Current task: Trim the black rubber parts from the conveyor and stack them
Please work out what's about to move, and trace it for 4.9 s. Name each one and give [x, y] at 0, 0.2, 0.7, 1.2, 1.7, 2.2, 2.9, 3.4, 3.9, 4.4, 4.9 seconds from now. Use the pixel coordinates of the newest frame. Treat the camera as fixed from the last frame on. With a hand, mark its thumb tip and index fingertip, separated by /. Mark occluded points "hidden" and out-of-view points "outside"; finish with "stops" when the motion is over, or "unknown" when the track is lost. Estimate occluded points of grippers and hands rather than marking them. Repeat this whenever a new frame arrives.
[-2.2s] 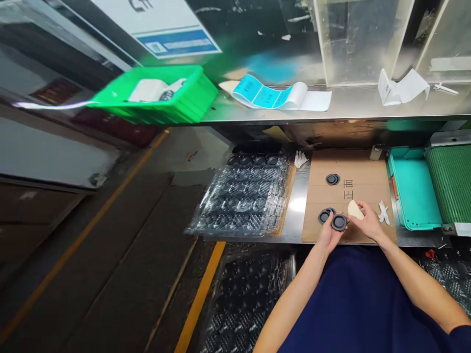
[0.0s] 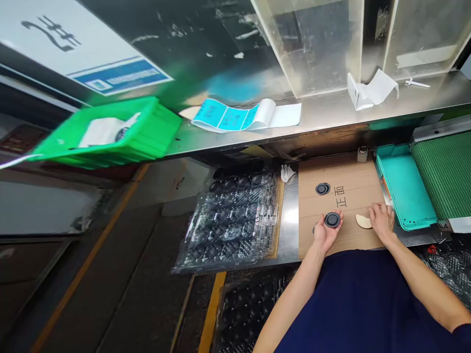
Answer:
black round rubber cap: [333, 220] [337, 223] [347, 238] [348, 240] [349, 240] [351, 242] [352, 241] [353, 241] [342, 232] [332, 230] [326, 231]
cream half-round sponge: [364, 222] [364, 222] [364, 222] [364, 222] [364, 222] [364, 222] [364, 222] [364, 222] [364, 222] [355, 229] [346, 236]
small white trimming knife: [373, 210] [371, 209] [355, 232] [357, 233] [359, 234] [359, 236] [358, 236] [358, 236] [371, 222] [379, 225] [379, 225]
left hand: [324, 214]/[335, 212] [331, 217]/[341, 214] [344, 229]/[351, 232] [345, 227]/[355, 237] [346, 227]/[355, 237] [349, 226]/[356, 242] [350, 227]/[357, 243] [351, 227]/[356, 246] [336, 223]/[351, 228] [324, 221]/[340, 222] [318, 224]/[329, 221]
right hand: [369, 210]/[372, 205] [372, 210]/[371, 207] [352, 233]/[350, 231] [354, 233]/[353, 232] [356, 234]/[355, 233] [355, 235]/[357, 238] [355, 236]/[357, 238] [356, 236]/[359, 239] [366, 222]/[366, 223] [346, 233]/[341, 229] [352, 239]/[347, 233]

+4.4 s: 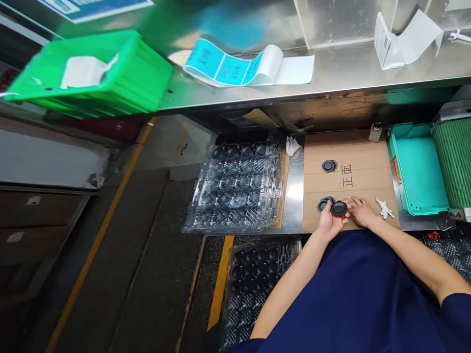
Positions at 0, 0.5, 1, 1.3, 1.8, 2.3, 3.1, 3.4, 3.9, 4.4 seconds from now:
black round rubber cap: [339, 209] [333, 208] [347, 204] [347, 205] [339, 200] [337, 194] [342, 191] [341, 190] [319, 190] [320, 209]
cream half-round sponge: [348, 212] [349, 217] [358, 198] [356, 201] [358, 203] [361, 207] stops
left hand: [331, 199]/[348, 202] [324, 202]/[335, 200] [341, 197]/[348, 196] [342, 198]/[350, 197] [333, 196]/[342, 193] [347, 195]/[333, 182] [349, 195]/[338, 179] [341, 186]/[338, 181] [324, 190]/[316, 179] [323, 213]/[321, 198]
right hand: [351, 214]/[346, 210] [356, 220]/[352, 214] [357, 210]/[352, 201] [357, 212]/[352, 204] [362, 207]/[360, 203] [379, 210]/[378, 202] stops

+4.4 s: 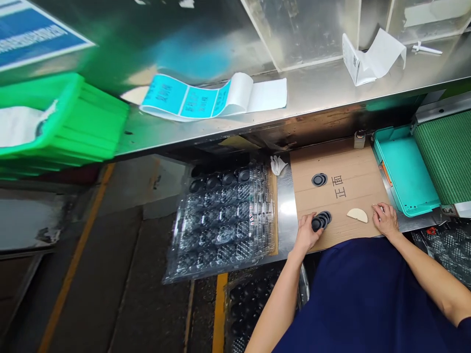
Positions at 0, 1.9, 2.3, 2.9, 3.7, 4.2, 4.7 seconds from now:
black round rubber cap: [317, 224] hidden [313, 214] stops
black round rubber cap: hidden outside outside [303, 229] [315, 213] [323, 203] [327, 200]
cream half-round sponge: [358, 215] [358, 215] [358, 215] [347, 211] [332, 205] [332, 201] [346, 190]
left hand: [321, 229]/[316, 214] outside outside [295, 221]/[307, 218] [324, 199]/[332, 196] [320, 195]/[330, 189] [320, 190]/[331, 188]

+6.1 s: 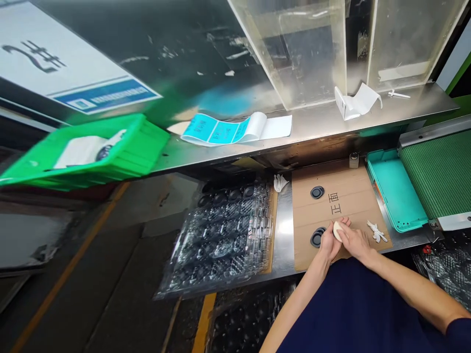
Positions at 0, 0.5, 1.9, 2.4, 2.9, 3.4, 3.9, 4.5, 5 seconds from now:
black round rubber cap: [334, 231] [340, 230] [326, 221] [330, 232] [329, 231] [341, 246] [343, 247] [344, 247] [327, 235]
cream half-round sponge: [338, 230] [343, 226] [353, 223] [351, 228] stops
small white trimming knife: [378, 231] [378, 231] [378, 231] [370, 227] [362, 221] [347, 238] [353, 242] [351, 242] [368, 232]
left hand: [332, 220]/[342, 218] [334, 220]/[343, 219] [340, 230]/[321, 206] [319, 217]/[340, 222] [319, 220]/[338, 225] [332, 229]/[346, 242] [335, 231]/[350, 242] [337, 231]/[351, 243] [325, 230]/[335, 228]
right hand: [342, 225]/[344, 216] [344, 226]/[347, 217] [352, 222]/[353, 219] [355, 225]/[355, 217] [356, 222]/[356, 220] [341, 238]/[341, 236] [346, 240]/[345, 237] [345, 241]/[345, 238] [364, 230]/[364, 228]

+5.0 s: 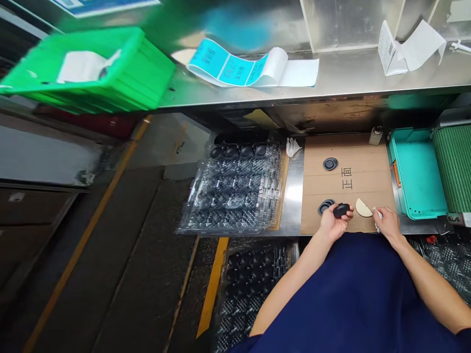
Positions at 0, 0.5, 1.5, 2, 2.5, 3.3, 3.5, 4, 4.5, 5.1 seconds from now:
black round rubber cap: [341, 210] [339, 200] [334, 208] [353, 206] [339, 216] hidden hidden hidden hidden hidden
stack of black rubber caps: [327, 204] [333, 207] [340, 211] [362, 209] [343, 218] [315, 225] [324, 226] [328, 227] [345, 244] [339, 232]
orange-handled screwdriver: [432, 238] [432, 238] [432, 238] hidden hidden [356, 240] [354, 242] [368, 245] [361, 242] [391, 242]
left hand: [339, 205]/[350, 205] [331, 193]/[342, 198] [339, 215]/[336, 202] [353, 203]/[352, 198] [332, 209]/[343, 212] [325, 226]/[322, 216] [327, 220]/[327, 215] [327, 222]/[328, 219] [353, 250]/[350, 240] [343, 238]/[342, 225]
right hand: [376, 213]/[375, 211] [378, 213]/[380, 210] [413, 250]/[410, 252] unknown

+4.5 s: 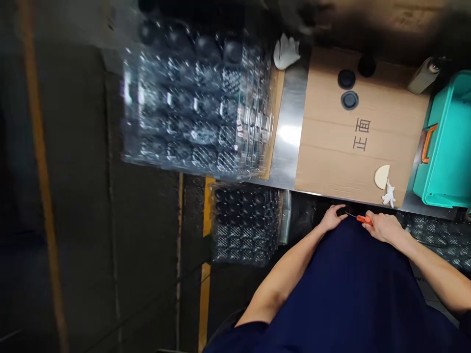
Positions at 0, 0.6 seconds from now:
orange-handled screwdriver: [362, 219] [398, 231]
left hand: [347, 216]/[345, 205] [344, 209]/[344, 194]
right hand: [365, 225]/[370, 217] [387, 235]/[388, 229]

